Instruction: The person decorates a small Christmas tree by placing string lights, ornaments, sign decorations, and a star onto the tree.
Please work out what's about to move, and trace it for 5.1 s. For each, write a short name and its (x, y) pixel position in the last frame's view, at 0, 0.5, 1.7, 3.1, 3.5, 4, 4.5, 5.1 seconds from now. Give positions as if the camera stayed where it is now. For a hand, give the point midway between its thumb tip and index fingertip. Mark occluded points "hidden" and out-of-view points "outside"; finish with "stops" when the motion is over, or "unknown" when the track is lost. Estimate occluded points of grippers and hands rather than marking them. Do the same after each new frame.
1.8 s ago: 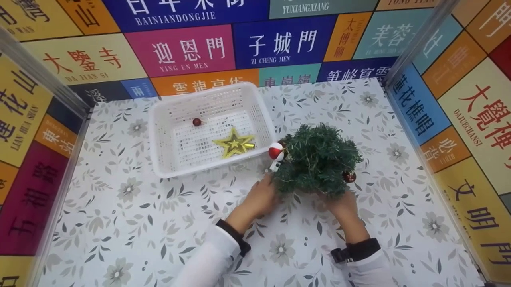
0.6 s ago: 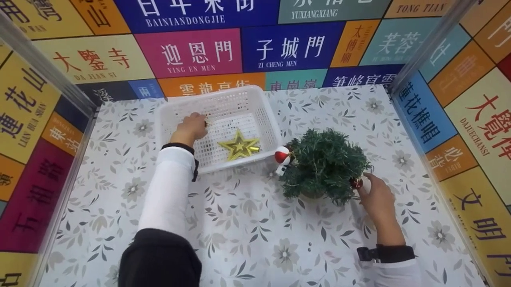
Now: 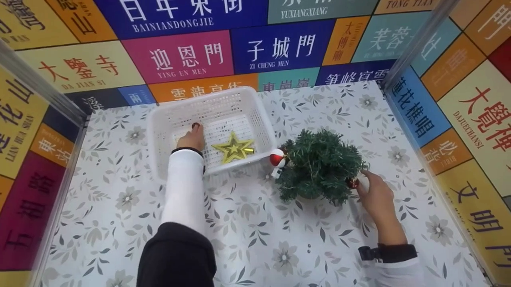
small red ball ornament: (196, 126) (196, 126) hidden (264, 189) (279, 203) (286, 208) (290, 211) (297, 214)
left hand: (206, 127) (206, 128) (206, 132) (277, 183) (292, 198) (300, 204) (303, 207) (309, 202)
right hand: (365, 174) (366, 173) (366, 175) (331, 202) (300, 204) (303, 205) (311, 203) (310, 202)

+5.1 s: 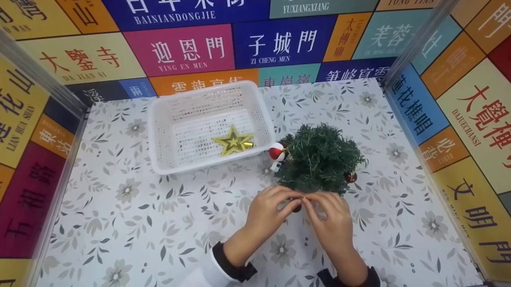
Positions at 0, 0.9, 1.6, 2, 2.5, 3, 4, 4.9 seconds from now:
small red ball ornament: (295, 206) (300, 195) (300, 192) (299, 193) (298, 193) (298, 193) (298, 193) (292, 184)
left hand: (307, 195) (307, 183) (306, 178) (303, 182) (304, 183) (292, 181) (302, 196) (308, 194)
right hand: (308, 194) (317, 188) (319, 185) (317, 187) (315, 188) (333, 185) (344, 182) (333, 185)

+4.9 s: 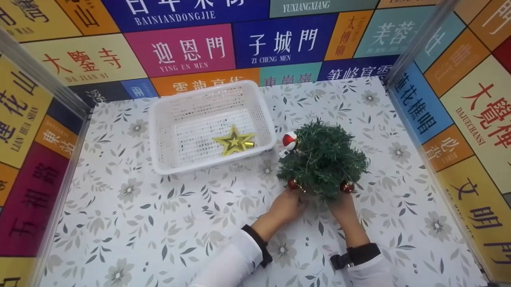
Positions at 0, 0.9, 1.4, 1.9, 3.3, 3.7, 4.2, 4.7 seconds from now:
small red ball ornament: (292, 184) (277, 164) stops
gold star tree topper: (234, 141) (234, 141) (234, 141) (234, 141) (233, 141) (233, 125) (245, 101) (275, 93)
left hand: (309, 194) (299, 180) (265, 156) (237, 125) (229, 139) (229, 125) (235, 97) (260, 79)
right hand: (334, 185) (317, 191) (333, 196) (361, 179) (367, 165) (376, 157) (389, 124) (352, 92)

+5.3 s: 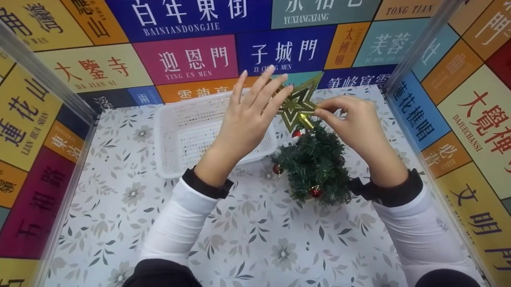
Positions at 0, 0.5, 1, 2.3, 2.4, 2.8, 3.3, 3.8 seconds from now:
gold star tree topper: (294, 104) (307, 94) (313, 105) (318, 129) (318, 129) (318, 128) (314, 128) hidden
left hand: (280, 89) (277, 90) (303, 122) (306, 137) stops
right hand: (320, 107) (331, 106) (336, 117) (337, 137) stops

